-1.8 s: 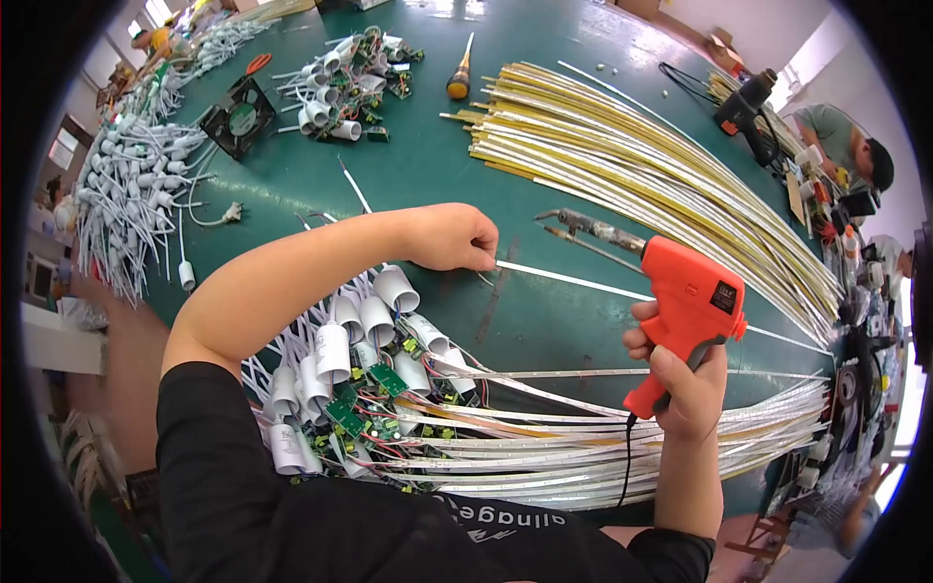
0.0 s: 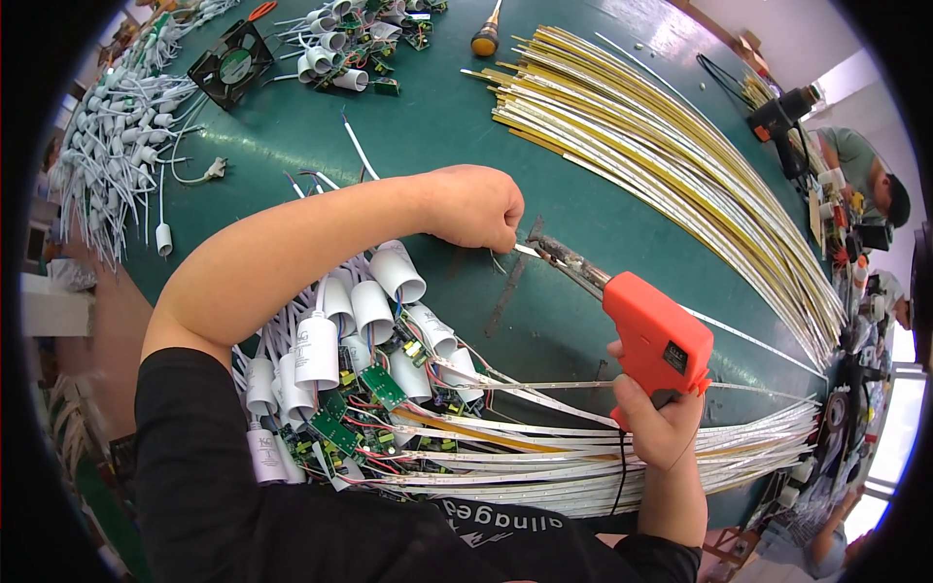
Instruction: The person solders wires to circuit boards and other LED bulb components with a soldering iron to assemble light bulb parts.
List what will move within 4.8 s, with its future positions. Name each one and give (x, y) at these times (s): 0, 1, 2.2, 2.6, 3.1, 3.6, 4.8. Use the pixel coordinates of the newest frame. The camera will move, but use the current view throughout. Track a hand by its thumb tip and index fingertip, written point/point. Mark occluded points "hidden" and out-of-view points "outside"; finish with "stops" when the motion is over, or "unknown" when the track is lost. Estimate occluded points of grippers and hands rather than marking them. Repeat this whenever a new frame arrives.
white LED strip: (697, 316) (685, 309) stops
wired circuit board with white cap: (493, 257) (494, 256) (484, 251) (483, 250) (480, 238) (491, 223) hidden
left hand: (499, 241)/(493, 240) (503, 246)/(493, 241) (494, 241)/(482, 238) (494, 240)/(482, 237) (480, 263)/(502, 246) (503, 240)/(494, 234) (495, 242)/(486, 236)
right hand: (613, 383)/(629, 336) (615, 384)/(631, 335) (622, 384)/(645, 332) (621, 385)/(645, 331) (622, 382)/(647, 329) (620, 382)/(642, 331) (608, 374)/(624, 333)

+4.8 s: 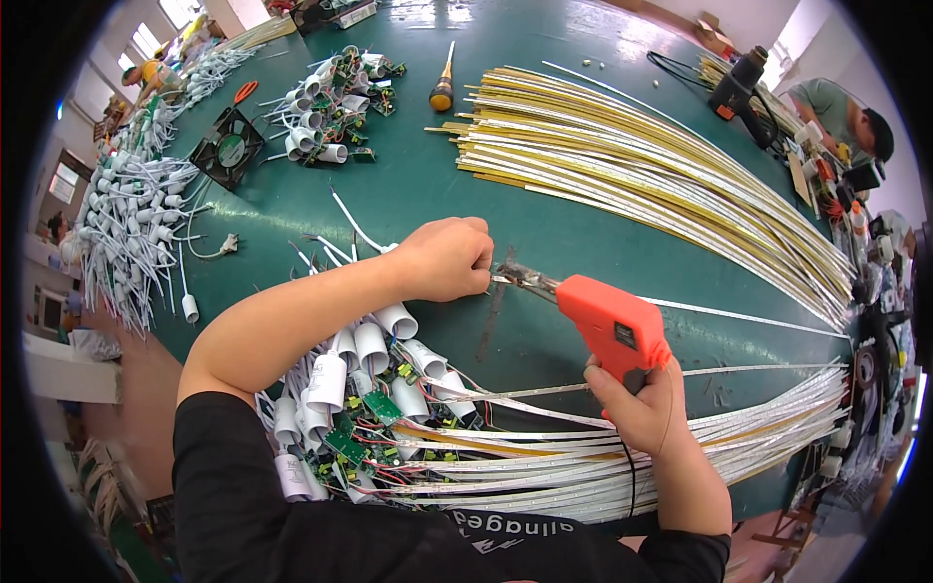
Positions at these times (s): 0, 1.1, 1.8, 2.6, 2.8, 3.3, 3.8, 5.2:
orange soldering gun: (609, 321) (621, 318) (626, 316) (612, 320) (605, 322) (601, 326) (645, 314) (772, 319)
white LED strip: (663, 303) (663, 303) (663, 303) (663, 303) (663, 303) (663, 303) (703, 310) (775, 360)
wired circuit board with white cap: hidden (473, 263) (470, 272) hidden hidden hidden hidden (429, 286)
left hand: (478, 277)/(470, 273) (470, 275)/(474, 268) (474, 290)/(478, 284) (481, 278)/(474, 275) (482, 279)/(474, 275) (482, 279)/(472, 275) (482, 277)/(474, 272) (475, 299)/(490, 295)
right hand: (591, 377)/(602, 337) (603, 376)/(617, 325) (604, 373)/(619, 323) (594, 375)/(606, 333) (589, 376)/(600, 332) (588, 379)/(600, 341) (619, 372)/(632, 323) (735, 380)/(763, 322)

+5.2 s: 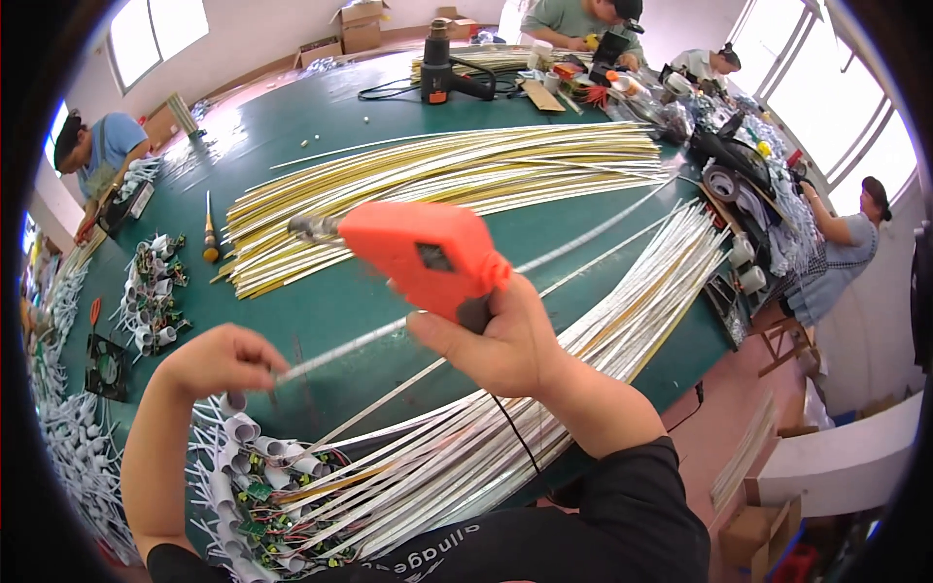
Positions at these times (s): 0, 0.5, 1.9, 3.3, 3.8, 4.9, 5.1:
orange soldering gun: (418, 255) (522, 201) (550, 176) (571, 179) (566, 181) (535, 185) (542, 189)
white LED strip: (532, 264) (396, 432) hidden hidden hidden hidden hidden
white LED strip: hidden hidden (424, 233) (418, 293) stops
wired circuit board with white cap: (236, 398) (274, 510) hidden hidden hidden hidden hidden
wired circuit board with white cap: hidden hidden hidden hidden hidden (130, 325) (114, 315)
left hand: (267, 389)/(280, 380) (282, 529)/(282, 507) (269, 283)/(265, 287) (292, 360)/(297, 360) (307, 363)/(288, 364) (133, 323)/(128, 316) (115, 310)/(116, 302)
right hand: (414, 326)/(419, 262) (498, 272)/(500, 208) (519, 243)/(523, 181) (540, 233)/(548, 169) (540, 231)/(541, 177) (516, 240)/(521, 193) (521, 236)/(520, 189)

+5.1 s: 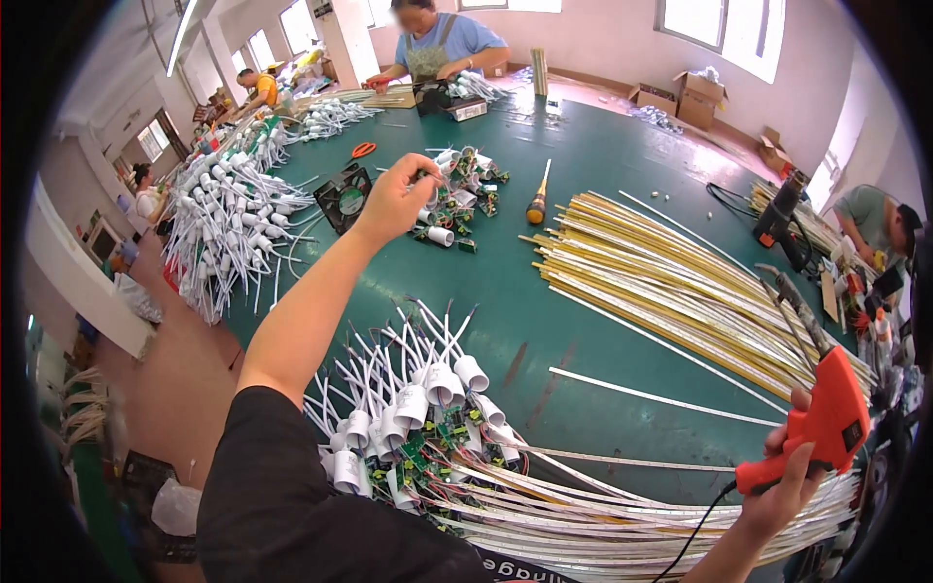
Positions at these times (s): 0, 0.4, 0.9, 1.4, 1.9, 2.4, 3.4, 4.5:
orange soldering gun: (828, 412) (750, 389) (756, 426) (786, 416) (813, 404) (778, 398) (773, 412) (698, 396)
wired circuit board with white cap: (423, 181) (589, 345) (663, 412) (657, 433) (640, 413) (638, 426) (650, 432) (520, 364)
left hand: (429, 179)/(434, 174) (624, 307)/(628, 304) (712, 373)/(698, 393) (710, 409)/(700, 424) (687, 394)/(688, 411) (692, 411)/(680, 408) (702, 405)/(692, 410) (540, 363)/(531, 361)
right hand: (802, 435)/(814, 399) (682, 423)/(704, 389) (675, 435)/(747, 385) (717, 424)/(738, 409) (753, 412)/(767, 403) (715, 420)/(740, 391) (718, 423)/(727, 417) (667, 447)/(681, 397)

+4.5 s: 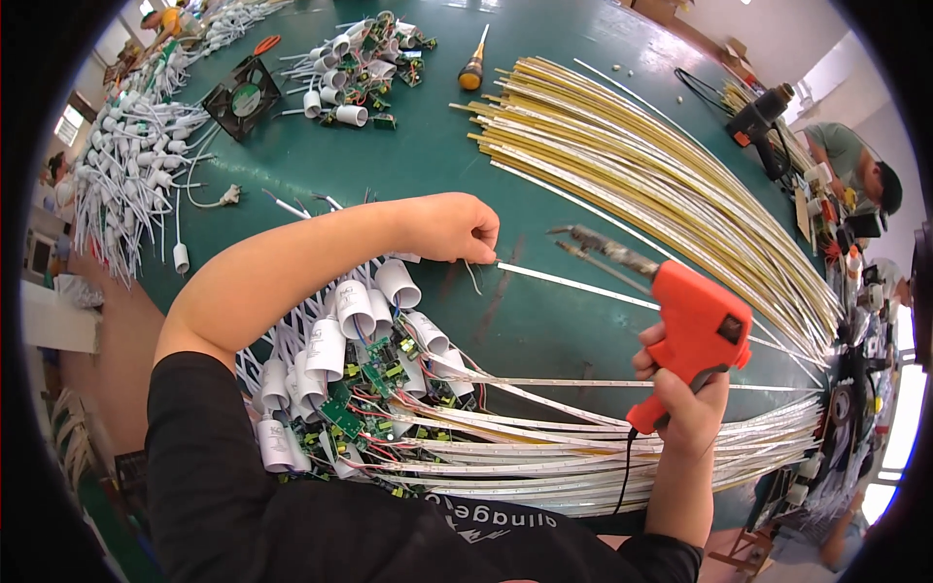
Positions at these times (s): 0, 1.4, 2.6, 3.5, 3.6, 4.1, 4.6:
orange soldering gun: (697, 316) (611, 332) (633, 330) (629, 330) (629, 329) (623, 327) (606, 322)
right hand: (660, 378)/(674, 314) (582, 381)/(597, 346) (602, 380)/(617, 334) (599, 378)/(620, 332) (600, 379)/(620, 336) (595, 375)/(614, 332) (580, 373)/(599, 328)

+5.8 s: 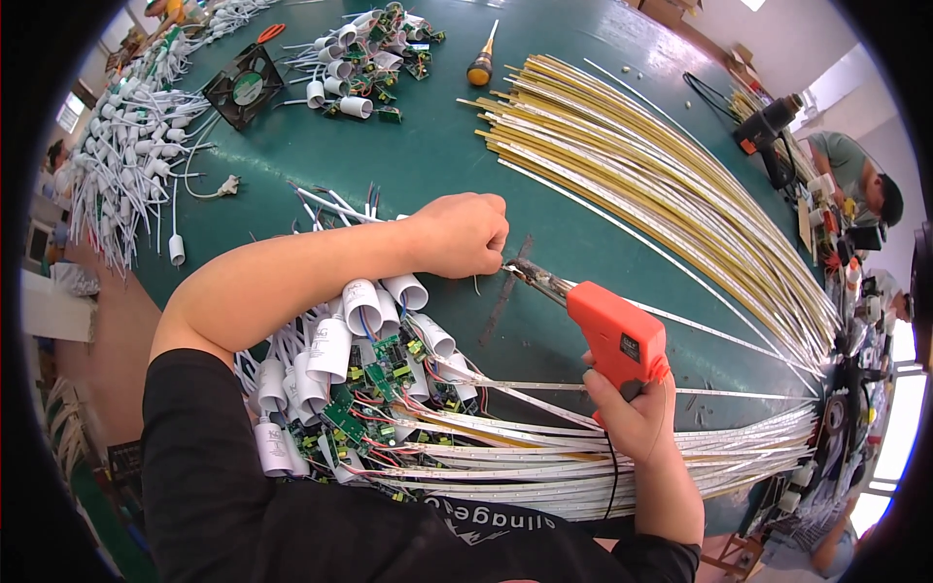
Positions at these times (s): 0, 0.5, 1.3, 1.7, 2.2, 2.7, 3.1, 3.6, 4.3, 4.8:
orange soldering gun: (615, 329) (640, 330) (632, 330) (634, 330) (633, 329) (612, 326) (606, 328) (636, 327) stops
wired circuit board with white cap: (477, 277) (474, 276) (471, 271) (468, 253) (474, 251) stops
left hand: (490, 260)/(480, 256) (490, 258)/(480, 254) (488, 258)/(475, 255) (469, 283)/(492, 261) (487, 266)/(482, 257) stops
right hand: (589, 378)/(606, 335) (607, 377)/(628, 329) (604, 383)/(621, 328) (605, 380)/(629, 334) (603, 380)/(628, 331) (586, 376)/(607, 330) (584, 376)/(605, 329) (606, 377)/(623, 327) stops

